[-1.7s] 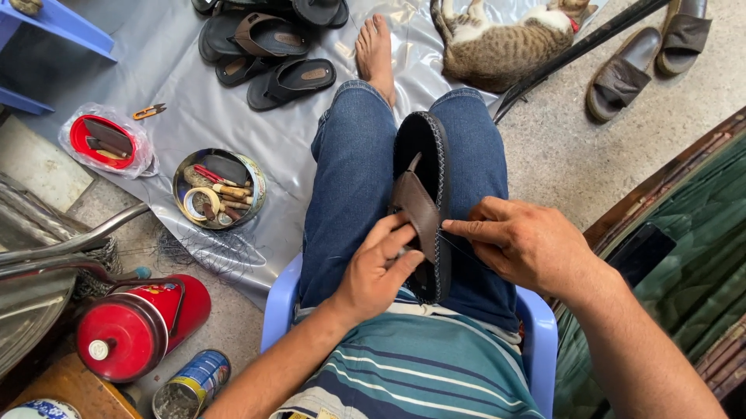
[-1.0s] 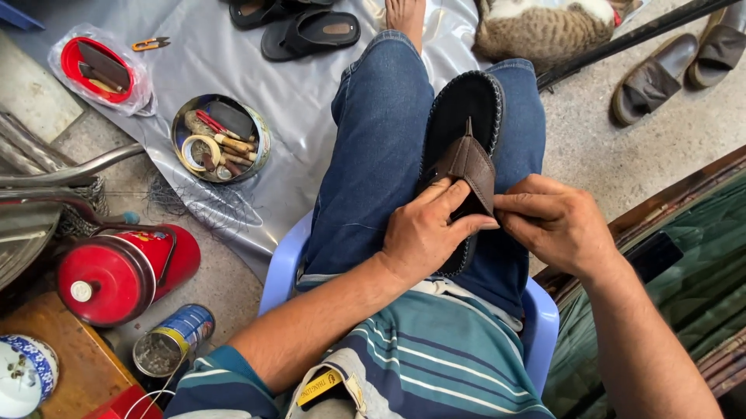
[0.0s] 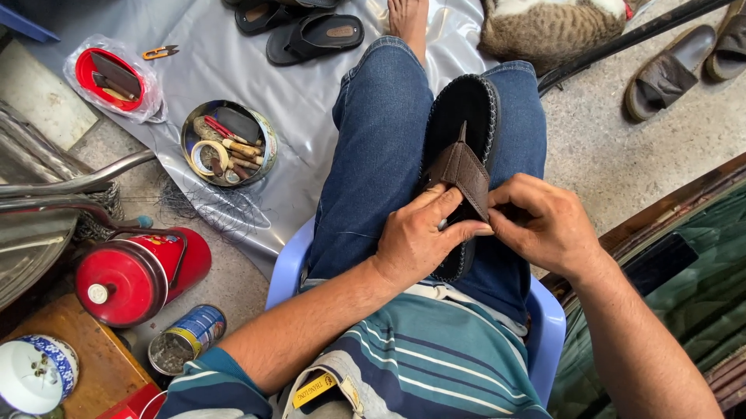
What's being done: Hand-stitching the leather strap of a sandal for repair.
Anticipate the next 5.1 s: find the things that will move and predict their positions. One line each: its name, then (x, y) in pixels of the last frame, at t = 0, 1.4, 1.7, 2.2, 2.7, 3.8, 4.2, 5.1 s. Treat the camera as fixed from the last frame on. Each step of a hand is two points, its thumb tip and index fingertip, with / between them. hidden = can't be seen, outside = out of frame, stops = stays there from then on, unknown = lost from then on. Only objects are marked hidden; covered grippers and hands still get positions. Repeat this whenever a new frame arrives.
black sandal with brown leather strap: (459, 178) (452, 187) (455, 188) (462, 187) (457, 191) stops
wooden-handled stitching awl: hidden hidden hidden hidden (517, 238) outside (514, 231) (522, 229)
thin stitching thread: hidden hidden hidden (494, 225) (482, 220) (486, 216) (478, 230) (473, 219)
left hand: (485, 227)/(470, 190) (434, 223)/(422, 217) (431, 227)/(468, 205) (470, 250)/(472, 216) (472, 229)/(475, 225) (436, 247)/(427, 213) (423, 249)/(433, 250) (442, 227)/(445, 211)
right hand: (484, 213)/(484, 205) (479, 227)/(472, 212) (495, 238)/(473, 215) (542, 245)/(506, 209) (488, 241)/(479, 212) (736, 200)/outside (489, 229)/(488, 224) (489, 222)/(491, 223)

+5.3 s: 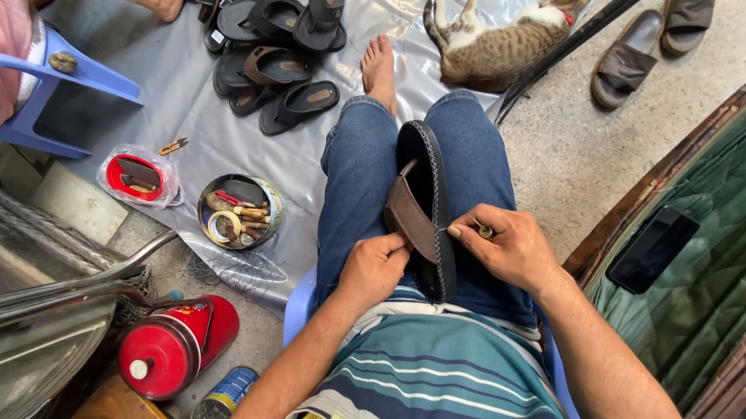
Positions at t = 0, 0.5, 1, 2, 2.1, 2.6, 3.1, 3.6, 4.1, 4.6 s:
black sandal with brown leather strap: (421, 212) (420, 214) (465, 209) (427, 216) (425, 219) (417, 218) (419, 214) stops
wooden-handled stitching awl: (483, 230) (463, 260) (525, 243) (472, 270) (467, 271) (455, 238) hidden hidden hidden hidden
thin stitching thread: (443, 228) (448, 233) (469, 240) (514, 253) (514, 253) hidden hidden hidden (400, 257) (404, 235)
left hand: (407, 248)/(414, 258) (383, 242)/(372, 210) (457, 244)/(454, 202) (317, 239)/(335, 253) (309, 249)/(308, 259) (426, 265)/(403, 239) (423, 245)/(421, 257) (434, 248)/(431, 262) (373, 274)/(379, 269) (404, 244)/(395, 234)
right hand: (452, 228)/(455, 228) (434, 270)/(455, 207) (500, 246)/(493, 230) (438, 276)/(465, 218) (435, 280)/(456, 219) (469, 248)/(448, 228) (465, 239)/(440, 230) (460, 243)/(447, 235) (452, 239)/(445, 232) (451, 238)/(442, 230)

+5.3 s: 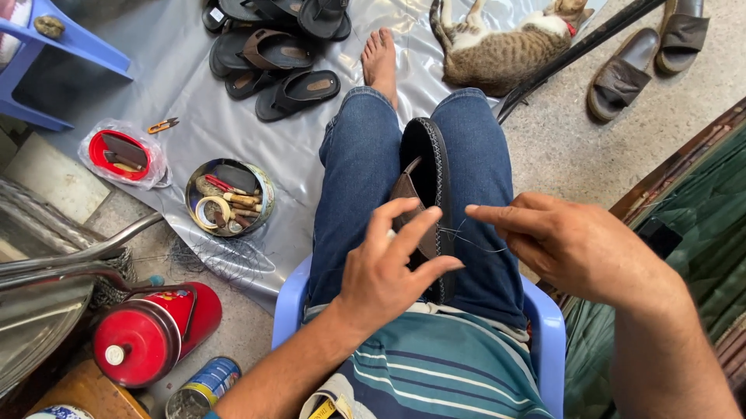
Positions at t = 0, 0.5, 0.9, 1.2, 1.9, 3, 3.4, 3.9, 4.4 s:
wooden-handled stitching awl: hidden hidden hidden (648, 174) (475, 226) (522, 232) (468, 226) (455, 228) hidden
thin stitching thread: (466, 236) (448, 237) (465, 238) (460, 232) (393, 245) (469, 251) (460, 242) (460, 242) hidden
left hand: (453, 263)/(434, 217) (431, 241)/(431, 236) (431, 257)/(434, 254) (396, 251)/(395, 232) (308, 227)/(322, 220) (367, 245)/(360, 219) (434, 235)/(429, 228) (425, 234)/(426, 227) (426, 239)/(426, 231)
right hand: (505, 244)/(468, 210) (460, 238)/(468, 246) (531, 205)/(525, 212) (608, 156)/(603, 144) (450, 227)/(448, 219) (513, 250)/(497, 223) (488, 244)/(460, 222) (480, 241)/(448, 224) (481, 245)/(451, 225)

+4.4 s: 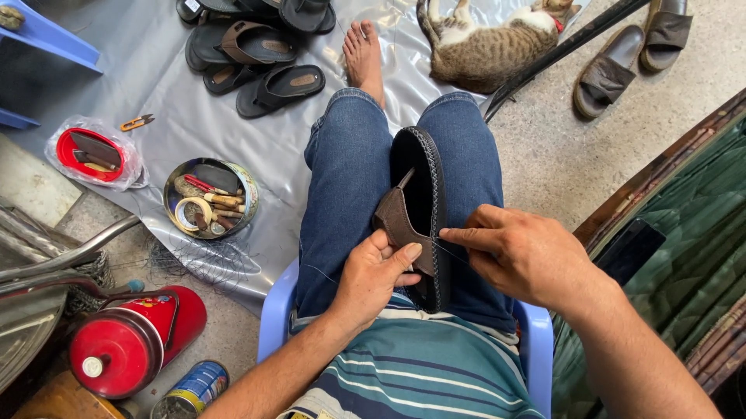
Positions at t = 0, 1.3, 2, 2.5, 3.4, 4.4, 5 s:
wooden-handled stitching awl: hidden hidden hidden hidden hidden (510, 262) (470, 242)
thin stitching thread: hidden hidden hidden (397, 257) hidden (467, 261) (457, 253)
left hand: (416, 248)/(416, 239) (427, 261)/(420, 253) (408, 268)/(405, 254) (372, 277)/(378, 277) (399, 251)/(406, 240) (448, 261)/(450, 251) (442, 276)/(442, 268)
right hand: (473, 256)/(442, 234) (455, 246)/(442, 239) (454, 244)/(446, 235) (456, 245)/(441, 232) (457, 248)/(435, 231) (476, 274)/(466, 210) (457, 247)/(461, 237)

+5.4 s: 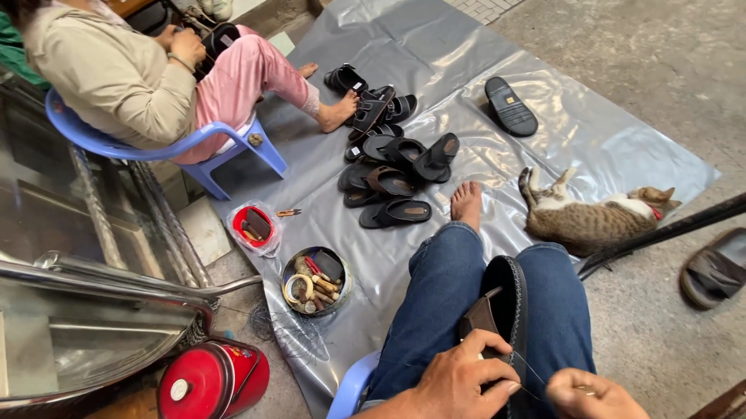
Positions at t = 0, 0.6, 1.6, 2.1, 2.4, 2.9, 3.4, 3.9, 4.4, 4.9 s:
black sandal with brown leather strap: (499, 326) (499, 336) (499, 338) (497, 339) (500, 337) (536, 342) (589, 351) (522, 345) (498, 343) (500, 337)
wooden-handled stitching awl: hidden hidden (560, 369) (563, 373) (550, 382) (591, 413) outside outside outside (593, 397)
thin stitching thread: (530, 370) (530, 370) (515, 355) (514, 356) (521, 355) outside (582, 396) (485, 366) (410, 343) (451, 346)
left hand: (513, 384)/(515, 383) (470, 360)/(468, 345) (448, 334)/(453, 328) (484, 354)/(489, 360) (484, 354)/(492, 356) (519, 388)/(505, 323) (559, 400)/(570, 339) (472, 375)/(474, 335) (387, 337)/(390, 336) (483, 371)/(477, 365)
right hand: (554, 392)/(557, 401) (593, 379)/(583, 347) (531, 356)/(531, 359) (528, 356)/(528, 355) (509, 393)/(531, 345) (561, 405)/(548, 374) outside/(583, 405) (518, 416)/(560, 376) (522, 410)/(530, 378) (558, 380)/(542, 379)

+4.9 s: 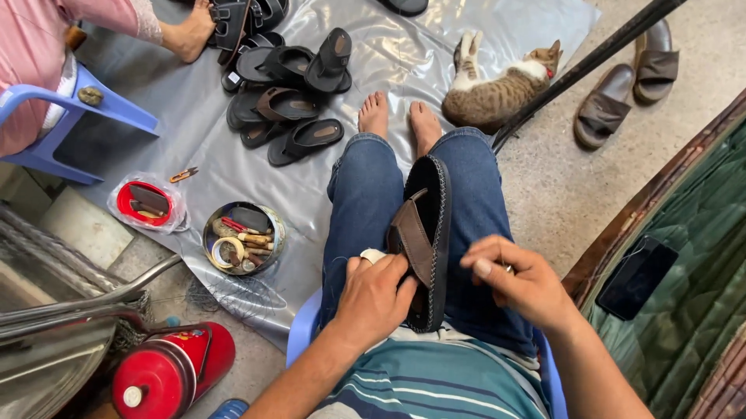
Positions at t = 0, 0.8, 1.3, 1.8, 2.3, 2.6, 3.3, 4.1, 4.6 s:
black sandal with brown leather strap: (421, 243) (425, 240) (426, 242) (426, 240) (425, 240) (428, 240) (431, 254) (425, 257) (432, 234)
wooden-handled stitching awl: (507, 270) (497, 257) (496, 286) (499, 262) (487, 266) (495, 272) (488, 293) (463, 264) hidden
thin stitching thread: (377, 268) (446, 248) (445, 250) (445, 251) (440, 252) (449, 252) (453, 270) (385, 269) hidden
left hand: (412, 280)/(406, 276) (440, 280)/(412, 249) (437, 276)/(427, 244) (416, 262)/(418, 260) (419, 251)/(428, 253) (421, 272)/(424, 259) (432, 294)/(423, 279) (351, 259)/(359, 273) (425, 278)/(421, 249)
right hand: (476, 266)/(463, 269) (500, 222)/(489, 241) (488, 249)/(480, 271) (506, 223)/(490, 237) (488, 224)/(475, 237) (497, 228)/(480, 237) (482, 245)/(469, 250) (448, 269)/(428, 242) (441, 263)/(437, 270)

